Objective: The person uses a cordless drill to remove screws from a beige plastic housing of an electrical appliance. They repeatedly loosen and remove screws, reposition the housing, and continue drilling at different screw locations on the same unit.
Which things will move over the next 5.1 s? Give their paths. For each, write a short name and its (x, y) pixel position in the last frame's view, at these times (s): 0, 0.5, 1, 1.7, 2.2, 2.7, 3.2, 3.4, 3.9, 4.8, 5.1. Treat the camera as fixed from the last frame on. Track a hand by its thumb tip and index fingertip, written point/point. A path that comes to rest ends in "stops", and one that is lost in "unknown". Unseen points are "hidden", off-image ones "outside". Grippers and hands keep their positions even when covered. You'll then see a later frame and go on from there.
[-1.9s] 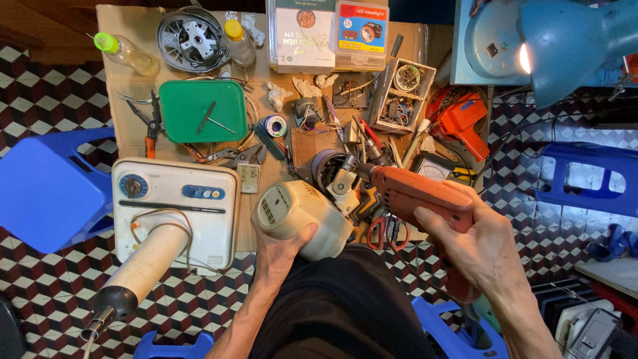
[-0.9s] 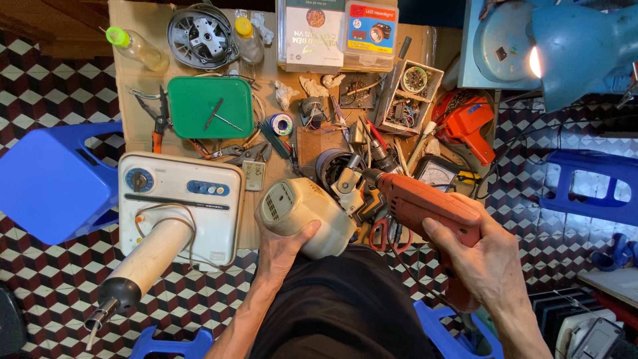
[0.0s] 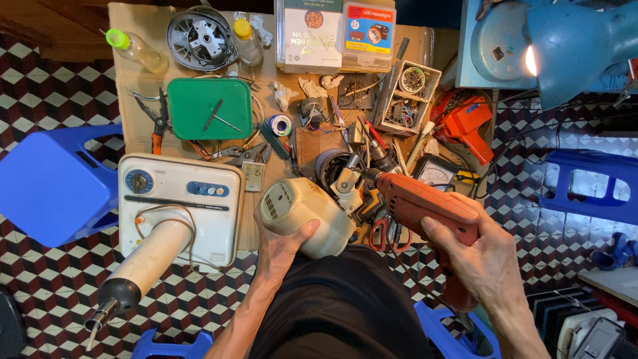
right hand: (430, 225)/(445, 200) (426, 217)/(441, 192) (433, 214)/(448, 193) (434, 220)/(448, 198) (435, 222)/(449, 200) (434, 221)/(448, 199) (427, 218)/(445, 193) (428, 218)/(446, 190) (432, 221)/(449, 198) (426, 220)/(441, 193) (428, 211)/(447, 187)

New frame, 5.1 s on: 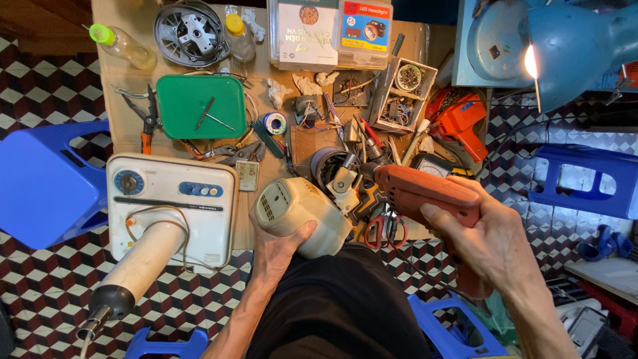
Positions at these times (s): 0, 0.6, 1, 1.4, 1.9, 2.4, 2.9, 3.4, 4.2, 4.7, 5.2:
red electric drill: (427, 195) (427, 199) (428, 200) (418, 202) (420, 197) (424, 201) (426, 203) (425, 200) (423, 209) (433, 205) (428, 204)
beige fan motor housing: (303, 215) (303, 215) (304, 215) (303, 215) (303, 215) (302, 215) (303, 216) (301, 216) (308, 221) (332, 236) (347, 238)
left hand: (315, 226)/(272, 196) (314, 226)/(271, 195) (313, 226)/(270, 194) (314, 225)/(272, 194) (313, 226)/(273, 194) (313, 226)/(271, 194) (312, 226)/(270, 195) (311, 227)/(271, 195) (305, 225)/(267, 197) (329, 256)/(299, 216) (318, 221)/(302, 221)
right hand: (426, 212)/(445, 187) (428, 216)/(446, 188) (427, 215)/(446, 191) (418, 224)/(441, 189) (418, 220)/(438, 185) (422, 223)/(446, 188) (425, 222)/(447, 191) (428, 221)/(447, 187) (423, 227)/(442, 196) (435, 218)/(447, 198) (426, 217)/(441, 192)

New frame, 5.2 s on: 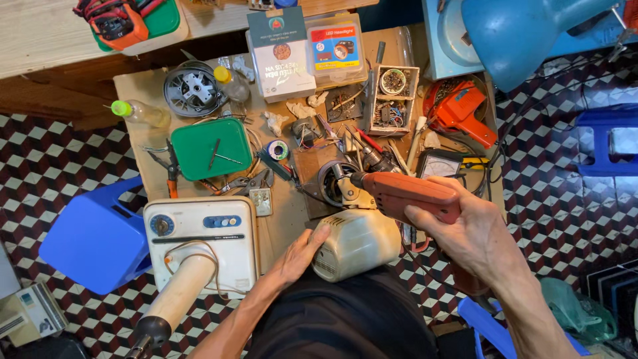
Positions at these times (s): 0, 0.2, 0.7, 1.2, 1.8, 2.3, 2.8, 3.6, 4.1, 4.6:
red electric drill: (412, 196) (408, 193) (412, 198) (419, 197) (401, 194) (404, 192) (408, 191) (410, 187) (410, 189) (387, 201)
left hand: (322, 229)/(312, 232) (322, 201)/(312, 192) (398, 229)/(378, 161) (395, 228)/(388, 164) (397, 218)/(371, 162) (397, 221)/(373, 161) (398, 221)/(373, 159) (398, 219)/(375, 157) (399, 219)/(374, 158) (365, 231)/(330, 177)
right hand: (409, 210)/(425, 183) (411, 210)/(423, 184) (411, 215)/(427, 181) (422, 217)/(438, 187) (396, 217)/(412, 177) (395, 212)/(415, 176) (403, 214)/(423, 177) (406, 207)/(424, 172) (404, 210)/(423, 173) (388, 218)/(404, 186)

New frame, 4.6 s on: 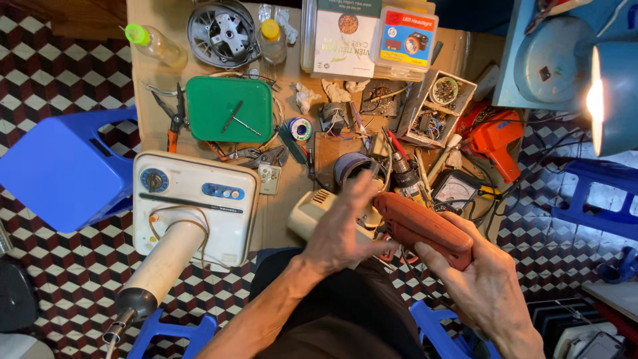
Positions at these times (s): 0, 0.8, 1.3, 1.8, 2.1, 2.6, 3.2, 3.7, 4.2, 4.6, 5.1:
red electric drill: (424, 228) (455, 274) (458, 267) (464, 248) (462, 255) (439, 243) (435, 236) (441, 220) (439, 195) (439, 193) (451, 199)
beige fan motor housing: (324, 217) (313, 221) (330, 225) (334, 236) (317, 236) (321, 237) (321, 234) (324, 233) (335, 229) (346, 235) (353, 242)
left hand: (388, 250)/(370, 187) (311, 209)/(301, 184) (335, 214)/(282, 177) (346, 229)/(293, 195) (328, 230)/(269, 197) (337, 236)/(268, 195) (337, 236)/(270, 196) (339, 237)/(276, 195) (339, 223)/(282, 200) (303, 223)/(297, 203) (316, 207)/(315, 221)
right hand: (422, 249)/(444, 216) (452, 296)/(479, 270) (457, 290)/(478, 264) (464, 271)/(491, 242) (463, 279)/(486, 246) (439, 271)/(458, 234) (435, 265)/(453, 229) (434, 237)/(448, 205) (434, 207)/(454, 195) (433, 208)/(450, 192) (449, 213)/(467, 182)

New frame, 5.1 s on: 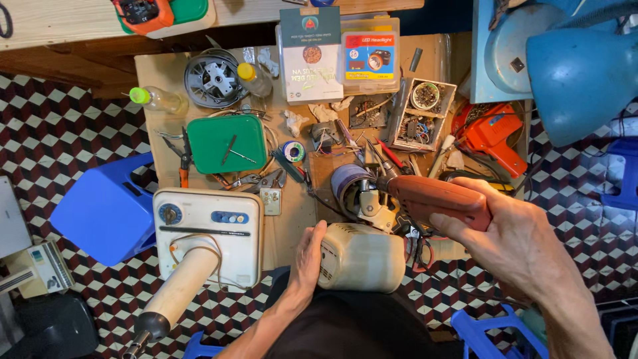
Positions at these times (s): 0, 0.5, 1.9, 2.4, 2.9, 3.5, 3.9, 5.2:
red electric drill: (435, 202) (430, 199) (457, 220) (441, 221) (431, 220) (438, 219) (434, 218) (399, 193)
beige fan motor housing: (360, 257) (355, 253) (355, 255) (359, 244) (360, 248) (363, 247) stops
left hand: (320, 225)/(323, 239) (333, 202)/(331, 200) (339, 286)/(316, 225) (351, 274)/(322, 221) (353, 277)/(322, 226) (355, 274)/(324, 224) stops
right hand: (432, 216)/(452, 184) (424, 214)/(444, 181) (459, 235)/(480, 206) (440, 239)/(464, 205) (427, 240)/(456, 198) (436, 237)/(465, 204) (431, 234)/(458, 205) (389, 211)/(410, 181)

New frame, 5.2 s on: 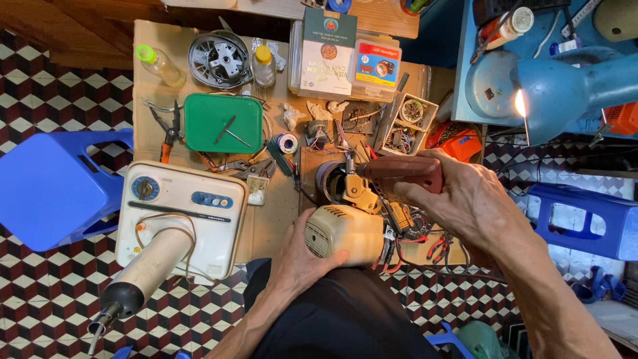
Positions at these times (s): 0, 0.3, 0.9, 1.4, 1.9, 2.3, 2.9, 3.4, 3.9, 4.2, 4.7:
red electric drill: (402, 174) (398, 172) (399, 171) (402, 172) (403, 171) (410, 177) (432, 201) (429, 205) (424, 201) (421, 194) (416, 183)
right hand: (396, 186)/(409, 166) (397, 189)/(403, 171) (391, 183)/(405, 168) (390, 181)/(411, 170) (394, 180)/(409, 166) (406, 188)/(426, 169) (433, 212)/(451, 187) (429, 216)/(445, 192) (426, 213)/(441, 190) (422, 205)/(438, 179) (413, 189)/(430, 173)

